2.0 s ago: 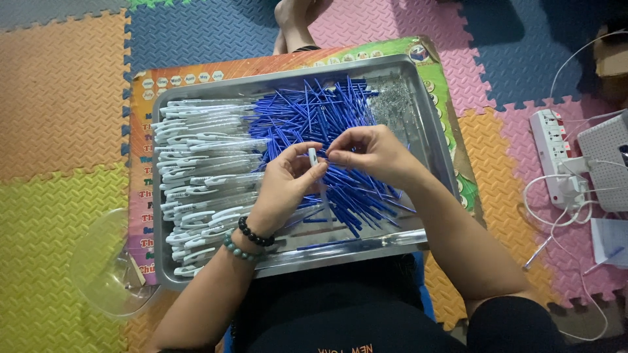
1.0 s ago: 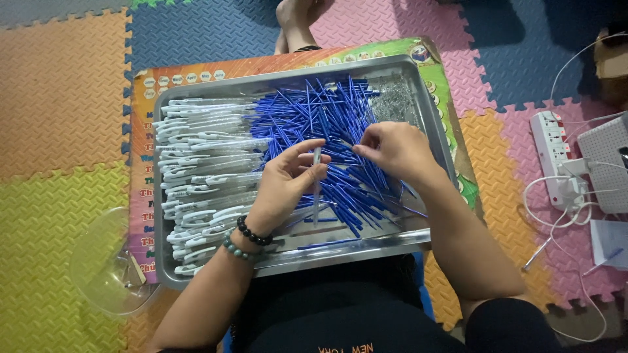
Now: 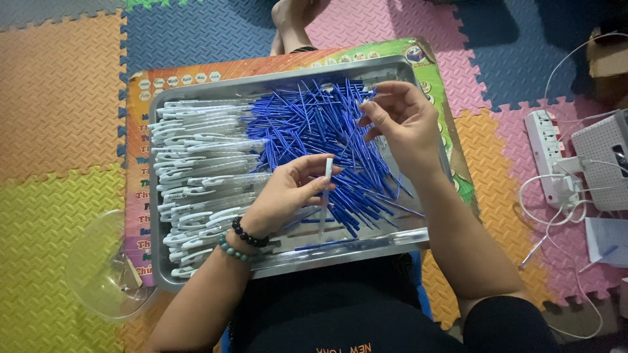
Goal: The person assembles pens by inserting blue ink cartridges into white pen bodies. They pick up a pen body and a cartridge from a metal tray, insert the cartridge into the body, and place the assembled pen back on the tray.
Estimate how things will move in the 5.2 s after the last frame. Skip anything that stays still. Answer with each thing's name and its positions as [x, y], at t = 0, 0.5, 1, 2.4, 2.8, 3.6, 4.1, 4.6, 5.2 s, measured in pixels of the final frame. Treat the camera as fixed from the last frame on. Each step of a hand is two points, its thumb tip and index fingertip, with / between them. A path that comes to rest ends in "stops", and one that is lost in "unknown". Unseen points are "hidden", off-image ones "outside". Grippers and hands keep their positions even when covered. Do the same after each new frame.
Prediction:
clear pen body with white clip: [326, 195] [327, 199] [321, 191] [314, 184] [316, 188] stops
blue cartridge tube: hidden hidden hidden [326, 150] [336, 153] [328, 136] [330, 136] [331, 142] [334, 142]
left hand: [329, 180]/[333, 155] [332, 185]/[338, 160] [325, 179]/[326, 144] [315, 170]/[316, 142] [319, 173]/[321, 147] [322, 177]/[326, 151] [325, 176]/[327, 149] [329, 177]/[328, 152] [326, 176]/[334, 157]
right hand: [366, 105]/[377, 90] [362, 108]/[373, 87] [337, 141]/[332, 136] [329, 160]/[327, 148] [327, 161]/[326, 149] [326, 141]/[331, 114] [326, 140]/[332, 114] [332, 131]/[332, 125] [335, 128]/[339, 123]

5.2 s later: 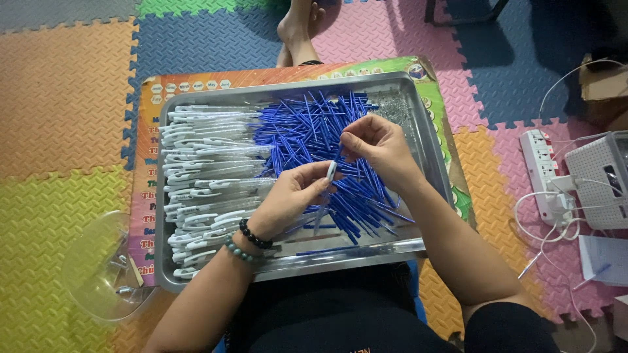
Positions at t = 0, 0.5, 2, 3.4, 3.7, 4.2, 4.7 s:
right hand: [341, 136]/[345, 132] [345, 132]/[345, 129] [340, 151]/[337, 137] [337, 142]/[334, 132] [336, 146]/[333, 140] [334, 157]/[331, 155] [331, 160]/[335, 163]

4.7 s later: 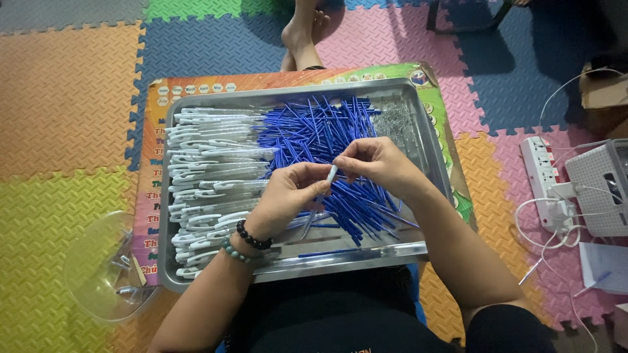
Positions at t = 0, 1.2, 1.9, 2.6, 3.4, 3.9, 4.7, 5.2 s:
clear pen body with white clip: [319, 200] [69, 269] hidden hidden hidden hidden hidden hidden
clear pen body with white clip: hidden hidden [235, 185] [304, 174] [324, 194] [317, 188] [328, 203] [328, 206]
left hand: [330, 185]/[332, 168] [67, 259]/[44, 246] [220, 200]/[235, 186] [302, 173]/[289, 148] [328, 173]/[333, 158] [317, 162]/[321, 144] [333, 183]/[336, 162] [334, 187]/[339, 165]
right hand: [334, 164]/[338, 167] [390, 145]/[394, 148] [394, 152]/[389, 143] [378, 146]/[382, 136] [332, 155]/[337, 148] [346, 146]/[349, 144] [359, 128]/[377, 93] [358, 132]/[373, 95]

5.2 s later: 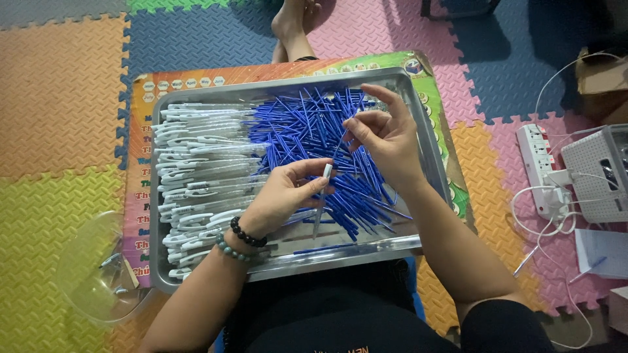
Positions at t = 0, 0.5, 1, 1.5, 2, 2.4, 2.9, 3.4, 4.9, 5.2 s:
clear pen body with white clip: [322, 200] [315, 191] [306, 181] [313, 191] [320, 194] [320, 194] [321, 199] [320, 199] [323, 204] [325, 206]
blue cartridge tube: hidden hidden hidden [326, 155] [327, 152] [337, 144] [335, 142] [333, 150] [333, 153] [330, 155]
left hand: [327, 181]/[332, 158] [317, 170]/[316, 142] [305, 159]/[304, 136] [315, 168]/[315, 141] [326, 177]/[326, 148] [325, 175]/[326, 150] [328, 179]/[332, 158] [326, 178]/[332, 160] [329, 181]/[335, 167] [330, 185]/[335, 171]
right hand: [350, 124]/[365, 84] [332, 141]/[331, 137] [332, 162]/[331, 157] [328, 165]/[323, 151] [330, 165]/[319, 132] [339, 141]/[337, 120] [339, 138]/[339, 121] [333, 144]/[330, 134] [331, 145]/[323, 136] [330, 146]/[321, 140]

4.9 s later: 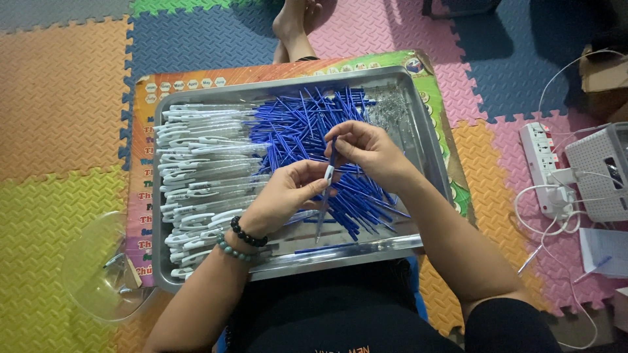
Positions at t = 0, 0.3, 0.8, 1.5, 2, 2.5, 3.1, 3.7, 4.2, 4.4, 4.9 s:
right hand: [332, 144]/[324, 135] [331, 145]/[322, 139] [326, 150]/[322, 135] [323, 159]/[325, 158] [326, 162]/[326, 159] [326, 164]/[333, 166] [323, 159]/[329, 160] [325, 165]/[328, 167] [326, 162]/[335, 166] [324, 162]/[335, 168] [328, 165]/[326, 165]

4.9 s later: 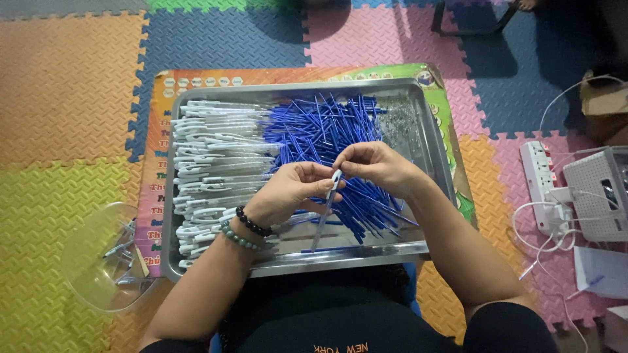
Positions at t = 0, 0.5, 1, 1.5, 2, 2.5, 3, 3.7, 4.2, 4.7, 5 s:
clear pen body with white clip: [326, 209] [326, 210] [328, 211] [326, 209] [327, 209] [327, 210] [316, 181] [51, 234] [80, 232] [220, 203] [220, 202]
left hand: [336, 182]/[340, 173] [338, 185]/[340, 176] [339, 186]/[341, 177] [336, 184]/[339, 174] [337, 184]/[339, 174] [336, 182]/[339, 173] [315, 163]/[313, 130] [15, 236]/[3, 219] [77, 233]/[47, 209] [202, 182]/[191, 154] [205, 183]/[196, 151]
right hand: [335, 168]/[332, 167] [330, 167]/[335, 171] [330, 167]/[340, 171] [330, 166]/[335, 167] [328, 165]/[334, 168] [333, 165]/[331, 164] [357, 147]/[357, 139] [349, 189]/[352, 188] [341, 187]/[343, 181] [346, 187]/[348, 185] [345, 180]/[346, 181]

